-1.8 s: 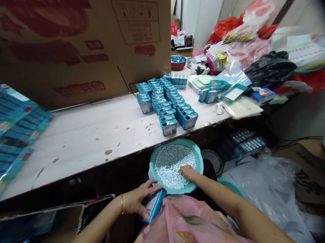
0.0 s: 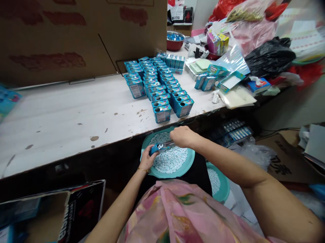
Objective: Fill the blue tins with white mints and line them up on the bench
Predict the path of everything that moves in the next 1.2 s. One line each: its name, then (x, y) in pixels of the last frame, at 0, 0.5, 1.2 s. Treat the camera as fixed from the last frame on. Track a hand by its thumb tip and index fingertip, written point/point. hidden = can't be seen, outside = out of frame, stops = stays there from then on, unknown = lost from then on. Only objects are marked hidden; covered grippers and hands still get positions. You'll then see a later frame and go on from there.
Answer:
narrow metal scoop: (167, 144) (166, 158) (164, 150)
left hand: (158, 152)/(155, 147) (149, 154)/(145, 148) (152, 156)/(149, 149)
right hand: (175, 139)/(174, 139) (173, 160)/(169, 160) (175, 149)/(173, 152)

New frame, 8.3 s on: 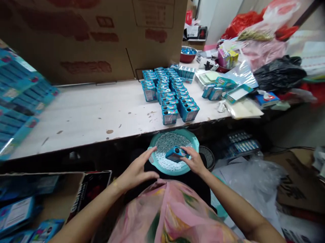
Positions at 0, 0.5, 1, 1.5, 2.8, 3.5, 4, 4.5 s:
blue mint tin: (176, 155) (154, 158) (132, 157) (133, 159) (148, 153) (161, 147) (166, 149) (160, 150)
narrow metal scoop: hidden (177, 156) (177, 153) (177, 153) (173, 159) (175, 144) (173, 144) (169, 156)
left hand: (160, 173)/(159, 148) (155, 156)/(151, 152) (131, 149)/(133, 148) (132, 152)/(135, 151) (151, 154)/(147, 150) (164, 151)/(162, 143) (166, 153)/(165, 146) (161, 154)/(158, 147)
right hand: (180, 159)/(177, 149) (183, 160)/(182, 159) unknown

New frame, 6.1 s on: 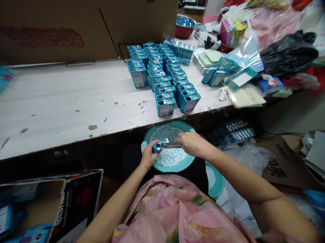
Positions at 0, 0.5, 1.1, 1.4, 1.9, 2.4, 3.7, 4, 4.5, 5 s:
blue mint tin: (160, 145) (153, 147) (155, 146) (154, 148) (160, 145) (142, 118) (139, 110) stops
blue mint tin: (33, 239) (33, 239) (33, 239) (33, 239) (33, 239) (33, 239) (40, 236) (42, 234) outside (90, 184)
narrow metal scoop: (171, 144) (167, 148) (169, 147) (168, 145) (176, 143) (183, 133) (174, 150) (175, 151) (175, 150) (174, 140)
left hand: (160, 150)/(159, 141) (156, 152)/(152, 143) (157, 150)/(154, 142) (156, 152)/(152, 143) (165, 148)/(162, 140) (144, 125)/(137, 116) (45, 236)/(42, 231) outside/(44, 228) outside (66, 195)/(72, 183)
right hand: (182, 143)/(179, 146) (175, 153)/(172, 153) (180, 147)/(175, 150) (181, 145)/(176, 146) (186, 145)/(180, 144) (198, 138)/(191, 135) (179, 152)/(177, 152) (180, 152)/(177, 152) (180, 153)/(177, 153) (178, 146)/(177, 147)

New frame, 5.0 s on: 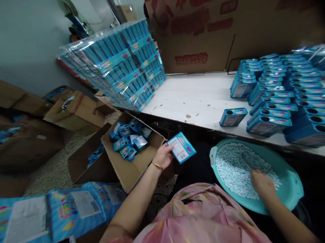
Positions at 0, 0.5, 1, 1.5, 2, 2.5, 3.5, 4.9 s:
blue mint tin: (181, 148) (216, 149) (237, 154) (240, 160) (235, 153) (235, 153) (235, 154) (236, 158)
narrow metal scoop: (247, 165) (235, 179) (256, 164) (253, 162) (238, 169) (244, 175) (249, 170) (264, 169)
left hand: (173, 145)/(174, 141) (211, 147)/(209, 142) (232, 158)/(233, 150) (233, 162)/(238, 155) (230, 157)/(228, 149) (230, 157)/(228, 149) (229, 158)/(229, 150) (229, 162)/(233, 154)
right hand: (252, 175)/(247, 175) (242, 184)/(236, 184) (275, 178)/(264, 175) (265, 165)/(258, 163) (252, 181)/(245, 177) (264, 190)/(249, 180) (262, 180)/(253, 176) (282, 180)/(270, 175)

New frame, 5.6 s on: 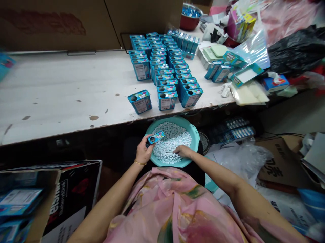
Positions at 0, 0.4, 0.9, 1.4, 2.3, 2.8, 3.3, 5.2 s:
blue mint tin: (155, 138) (159, 138) (160, 141) (160, 142) (149, 139) (157, 142) (145, 115) (162, 103)
narrow metal scoop: (174, 153) (172, 142) (167, 140) (178, 137) (176, 148) (171, 142) (183, 137) (153, 152)
open cardboard box with black printed side: (51, 202) (51, 202) (51, 202) (51, 202) (51, 202) (51, 202) (51, 202) outside
left hand: (155, 143)/(153, 135) (157, 144)/(157, 136) (158, 146)/(160, 137) (157, 146)/(159, 138) (148, 145)/(147, 137) (153, 148)/(155, 138) (143, 121)/(140, 112) outside
right hand: (178, 154)/(173, 153) (183, 144)/(178, 146) (177, 141)/(175, 140) (190, 138)/(183, 139) (183, 146)/(177, 146) (184, 143)/(179, 143) (193, 139)/(187, 138) (80, 178)/(83, 161)

